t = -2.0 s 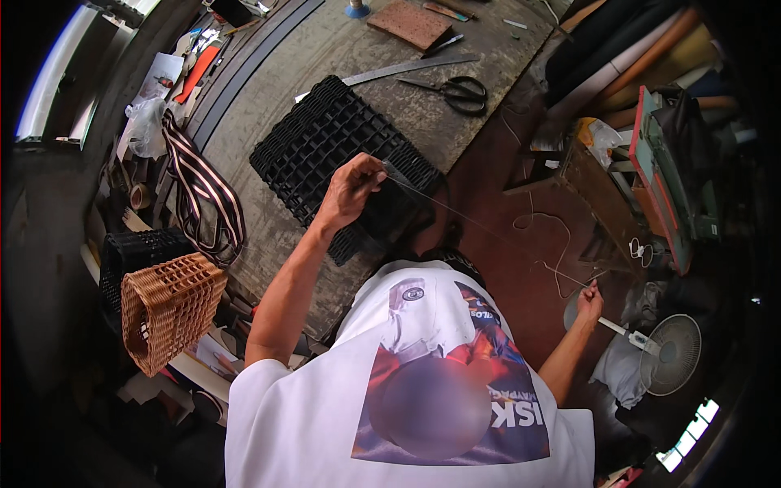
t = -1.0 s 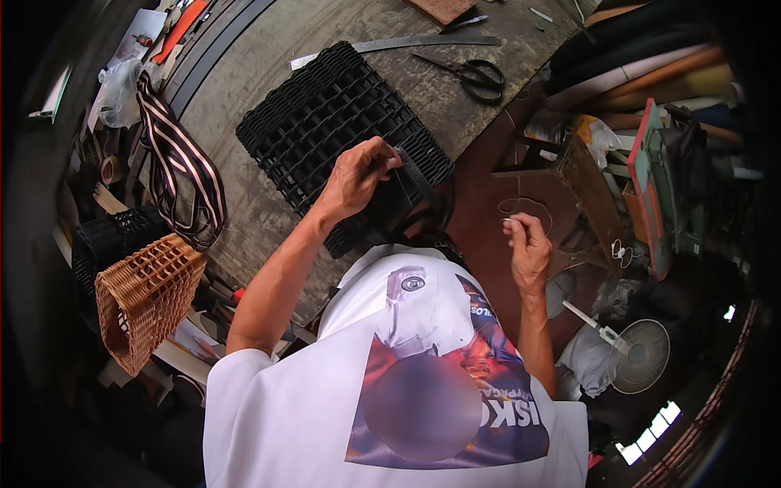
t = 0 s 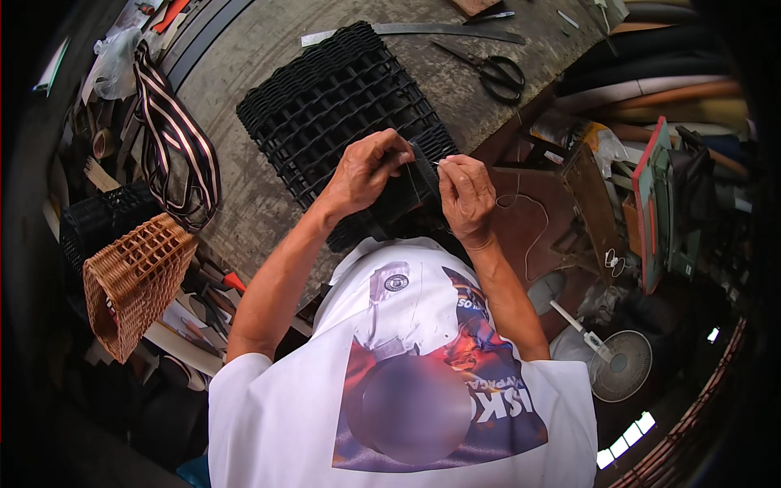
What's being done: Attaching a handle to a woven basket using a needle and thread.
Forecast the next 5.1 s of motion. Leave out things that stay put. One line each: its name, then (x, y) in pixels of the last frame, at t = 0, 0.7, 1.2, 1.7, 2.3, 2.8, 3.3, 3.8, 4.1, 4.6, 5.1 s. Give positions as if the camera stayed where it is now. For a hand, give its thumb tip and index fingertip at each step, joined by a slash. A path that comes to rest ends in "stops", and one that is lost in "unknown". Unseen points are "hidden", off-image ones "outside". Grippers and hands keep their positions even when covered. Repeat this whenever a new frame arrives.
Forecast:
needle with thread: (437, 163) (435, 166) (432, 163) (424, 165) (419, 163) (456, 241) (384, 167) (377, 162) (380, 161) (380, 169) (383, 167)
left hand: (404, 154)/(409, 154) (405, 157)/(408, 156) (406, 157)/(410, 157) (406, 158)/(411, 157) (407, 155)/(411, 156) (403, 146)/(405, 148) (398, 140)/(398, 143) (396, 146)/(394, 147) stops
right hand: (442, 169)/(444, 163) (451, 177)/(442, 165) (454, 174)/(439, 163) (442, 174)/(433, 162) (433, 168)/(430, 164) (462, 278)/(462, 244) (395, 456)/(368, 444) (431, 174)/(423, 163) (422, 167)/(414, 156) (417, 167)/(401, 151) (427, 193)/(422, 195)

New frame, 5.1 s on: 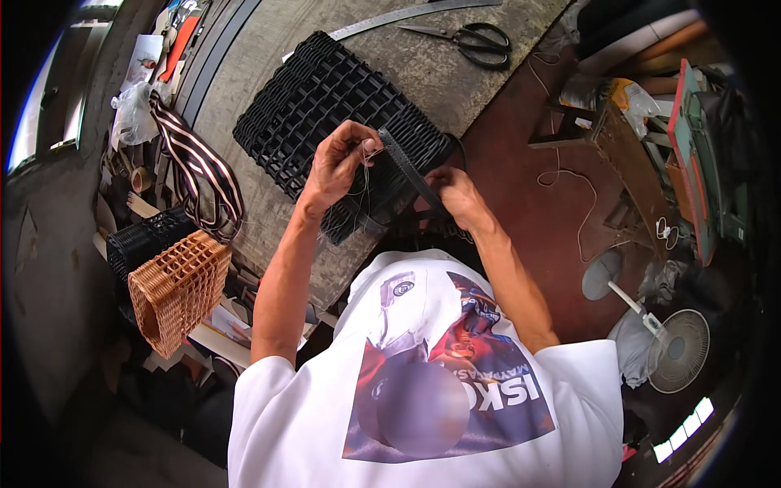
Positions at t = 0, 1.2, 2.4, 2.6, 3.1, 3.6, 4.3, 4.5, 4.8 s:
needle with thread: (366, 162) hidden (401, 148) (403, 146) (431, 171) (451, 191) hidden hidden hidden
left hand: (376, 142)/(379, 143) (382, 145)/(385, 144) (410, 182)/(387, 137) (412, 180)/(403, 142) (408, 177)/(404, 141) (409, 176)/(397, 136) (418, 171)/(423, 163) (412, 167)/(418, 162) (416, 162)/(417, 152)
right hand: (435, 181)/(431, 184) (534, 221)/(532, 209) (420, 153)/(412, 153) (422, 153)/(413, 153) (448, 168)/(437, 160) (474, 200)/(458, 193) (475, 183)/(459, 176) (441, 160)/(426, 147) (411, 159)/(391, 143)

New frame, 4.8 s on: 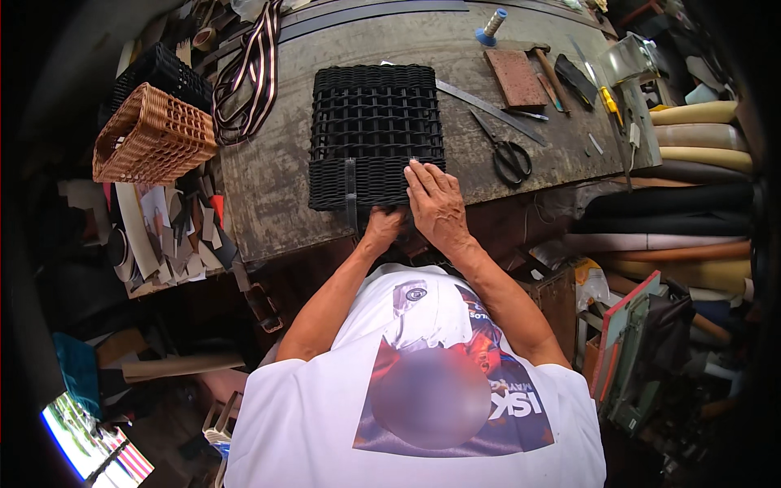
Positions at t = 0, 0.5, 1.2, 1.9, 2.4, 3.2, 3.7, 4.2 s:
needle with thread: hidden hidden (446, 213) (439, 260) (434, 284) (434, 314) (415, 335) (427, 370)
left hand: (407, 199)/(412, 194) (411, 208)/(415, 202) (407, 209)/(413, 208) (407, 219)/(409, 216) (402, 209)/(413, 210) (391, 212)/(425, 206) (395, 214)/(417, 198) (404, 206)/(419, 193)
right hand: (413, 190)/(410, 169) (419, 189)/(411, 163) (452, 214)/(449, 205) (416, 220)/(408, 212) (443, 292)/(442, 289) (436, 324)/(434, 322) (420, 341)/(418, 338) (405, 405)/(403, 403)

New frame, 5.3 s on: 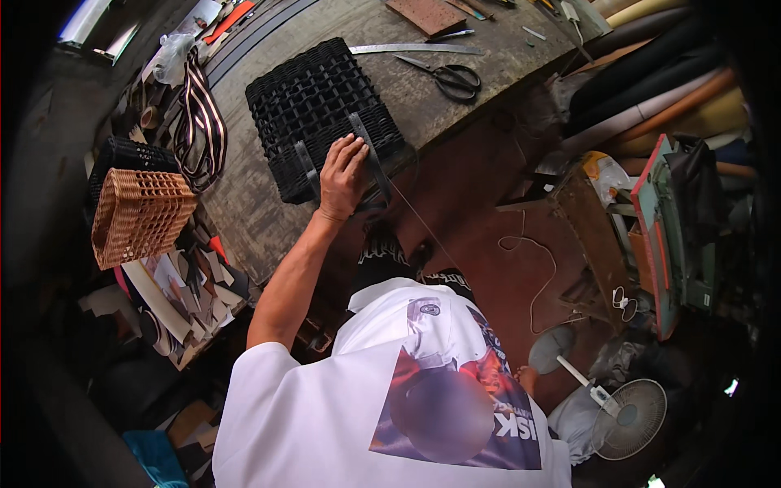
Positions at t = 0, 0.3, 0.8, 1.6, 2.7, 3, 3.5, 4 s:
black woven basket: (322, 118) (323, 115) (323, 113) (331, 112) (333, 113) (335, 112) (342, 112) (344, 113)
needle with thread: (517, 367) (540, 368) (460, 223) (378, 178) (371, 186) (370, 186) hidden hidden
left hand: (361, 162)/(367, 145) (361, 166)/(368, 149) (357, 169)/(366, 152) (360, 171)/(356, 158) (364, 178)/(353, 166) (364, 176)/(352, 165) (346, 168)/(350, 159) (342, 168)/(350, 159)
right hand: (530, 364)/(529, 362) (557, 369)/(552, 367) (476, 227)/(471, 224) (380, 172)/(377, 171) (376, 183)/(373, 176) (374, 181)/(372, 176) (375, 170)/(370, 170) (374, 167)/(370, 169)

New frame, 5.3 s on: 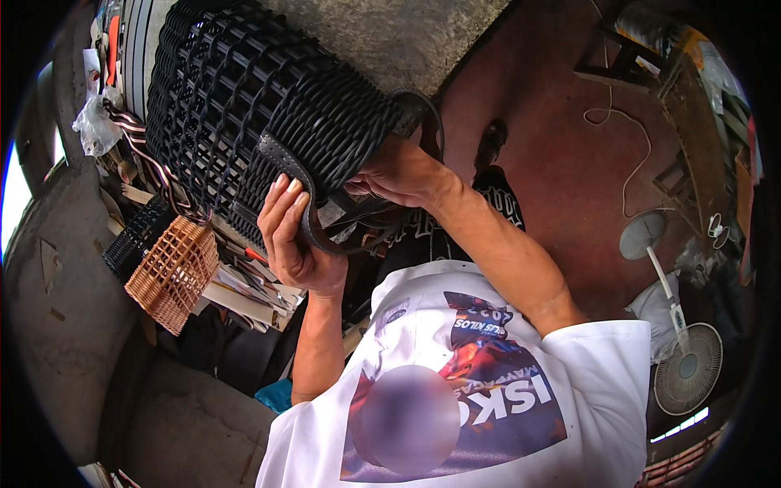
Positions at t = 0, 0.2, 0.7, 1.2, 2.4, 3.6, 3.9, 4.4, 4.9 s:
right hand: (335, 172)/(347, 170) (344, 171)/(355, 177) (353, 182)/(349, 187) (350, 189)/(347, 195) (335, 170)/(342, 184) (342, 183)/(347, 195) (341, 191)/(343, 199) stops

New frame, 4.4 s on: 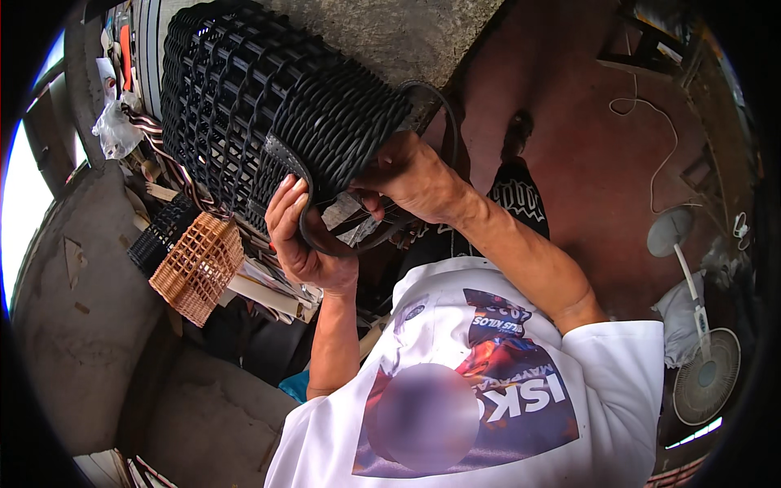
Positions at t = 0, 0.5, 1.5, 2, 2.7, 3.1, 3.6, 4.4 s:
black woven basket: (272, 111) (268, 112) (253, 122) (237, 130) (235, 131) (235, 134) stops
black leather handle strap: (304, 177) (307, 178) (315, 169) (325, 158) stops
needle with thread: hidden hidden (350, 180) (350, 168) (339, 172) (343, 173) (374, 136) (370, 124)
left hand: (308, 211)/(304, 199) (311, 212)/(307, 201) (317, 198)/(316, 190) (337, 190)/(324, 178) (336, 186)/(325, 178) (337, 184)/(324, 178) (335, 185)/(322, 178) (342, 184)/(325, 179)
right hand: (349, 189)/(353, 196) (351, 186)/(350, 196) (362, 184)/(343, 172) (356, 169)/(373, 163) (370, 183)/(345, 175) (363, 178)/(360, 167) (398, 136)/(395, 119) (415, 129)/(401, 104)

